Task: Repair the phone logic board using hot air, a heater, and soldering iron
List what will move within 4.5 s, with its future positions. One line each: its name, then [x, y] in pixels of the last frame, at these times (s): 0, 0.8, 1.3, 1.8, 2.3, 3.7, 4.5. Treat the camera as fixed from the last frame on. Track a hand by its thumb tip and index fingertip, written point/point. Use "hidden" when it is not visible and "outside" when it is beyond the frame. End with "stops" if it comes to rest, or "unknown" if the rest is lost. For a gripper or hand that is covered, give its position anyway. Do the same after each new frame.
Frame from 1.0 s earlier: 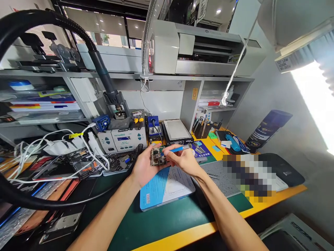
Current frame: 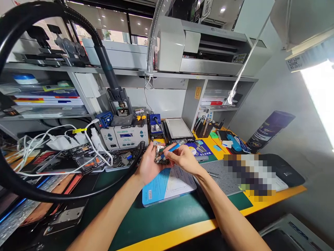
blue-handled craft knife: [173, 149] [179, 149] [175, 153] [181, 151] [178, 152] [182, 144] [178, 147]
right hand: [165, 154]/[169, 161] [171, 152]/[171, 155] [166, 156]/[167, 159] [170, 156]/[173, 157] [167, 156]/[175, 161] [174, 148]/[173, 150] [172, 153]/[171, 154]

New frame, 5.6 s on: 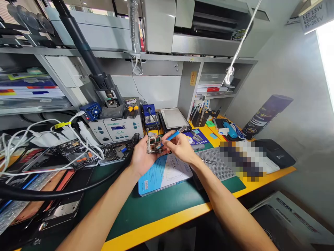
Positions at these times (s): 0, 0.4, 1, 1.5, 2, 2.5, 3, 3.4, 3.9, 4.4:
blue-handled craft knife: [173, 136] [173, 136] [172, 135] [174, 134] [179, 132] [183, 131] [184, 130] [188, 131] [189, 131] [185, 134]
left hand: [150, 135]/[161, 134] [150, 135]/[161, 134] [150, 135]/[160, 134] [150, 135]/[161, 135] [150, 135]/[161, 136] [151, 135]/[162, 134] [149, 136]/[158, 136] [151, 144]/[161, 138] [155, 148]/[163, 139] [153, 144]/[160, 136]
right hand: [163, 141]/[163, 142] [162, 140]/[163, 142] [161, 141]/[161, 142] [163, 136]/[163, 137] [169, 134]/[169, 136] [171, 132]/[172, 135] [174, 132]/[174, 134] [178, 133]/[178, 136] [177, 133]/[178, 136] [172, 133]/[173, 137]

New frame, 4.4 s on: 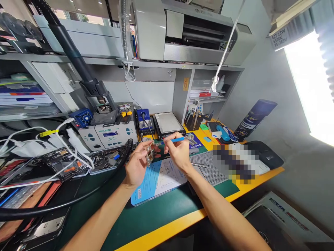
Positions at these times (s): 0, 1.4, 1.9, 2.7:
phone logic board: [150, 154] [149, 154] [149, 154] [156, 128]
blue-handled craft knife: [176, 140] [205, 138] [212, 139] [212, 139]
metal tweezers: [201, 166] [201, 166] [193, 165] [219, 121]
left hand: [146, 151]/[153, 142] [143, 147]/[152, 143] [143, 148]/[150, 140] [164, 137]/[146, 113]
right hand: [165, 139]/[167, 143] [198, 134]/[200, 134] [199, 170]/[198, 170] [187, 132]/[187, 140]

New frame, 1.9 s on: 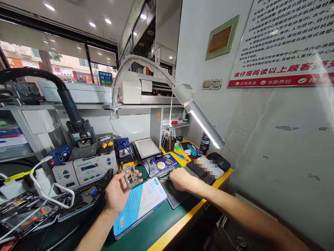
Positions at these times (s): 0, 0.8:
phone logic board: [131, 178] [137, 152]
metal tweezers: [168, 178] [166, 143]
left hand: [126, 172]/[132, 165] [144, 158]/[130, 143]
right hand: [176, 184]/[175, 184] [158, 151]/[159, 157]

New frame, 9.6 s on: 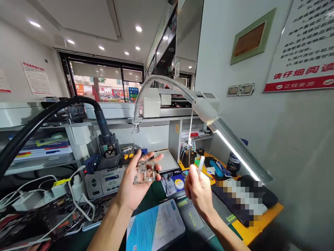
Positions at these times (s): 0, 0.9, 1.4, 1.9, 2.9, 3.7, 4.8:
phone logic board: [146, 172] [133, 210] [132, 211] [131, 211] [133, 209] [130, 210] [130, 207]
metal tweezers: [200, 167] [184, 178] hidden hidden hidden hidden hidden
small round yellow and white spool: [179, 184] [179, 184] [178, 185] [173, 177] [163, 164] hidden [160, 169]
grey corded soldering iron: hidden [142, 160] [142, 160] [142, 160] [142, 160] [142, 163] [169, 158]
left hand: [144, 154]/[153, 155] [135, 194]/[140, 194] [132, 193]/[138, 194] [130, 192]/[137, 194] [130, 191]/[137, 193] [125, 192]/[133, 194] [121, 195]/[134, 192]
right hand: [190, 167]/[190, 184] [184, 169]/[184, 172] [180, 171]/[179, 176] [177, 178]/[180, 179] [161, 164]/[166, 162] [139, 168]/[140, 167] [167, 153]/[166, 156]

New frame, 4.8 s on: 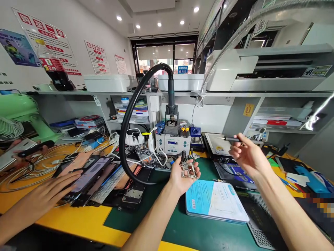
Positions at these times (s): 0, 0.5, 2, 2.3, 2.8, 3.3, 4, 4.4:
phone logic board: [188, 169] [186, 169] [191, 169] [191, 168] [193, 170] [194, 172] stops
grey corded soldering iron: [237, 140] [226, 155] [227, 169] [230, 168] [229, 170] [240, 172] [238, 171] [235, 172]
left hand: [181, 157]/[191, 160] [179, 157]/[191, 159] [183, 156]/[196, 157] [183, 155]/[196, 157] [188, 156]/[200, 159] [188, 158]/[201, 161] [191, 158]/[203, 162] [188, 158]/[203, 163]
right hand: [237, 134]/[235, 138] [215, 154]/[213, 164] [215, 170]/[210, 172] [215, 169]/[214, 174] [218, 165]/[213, 169] [216, 170]/[212, 173] [217, 168]/[211, 172] [215, 170]/[210, 171]

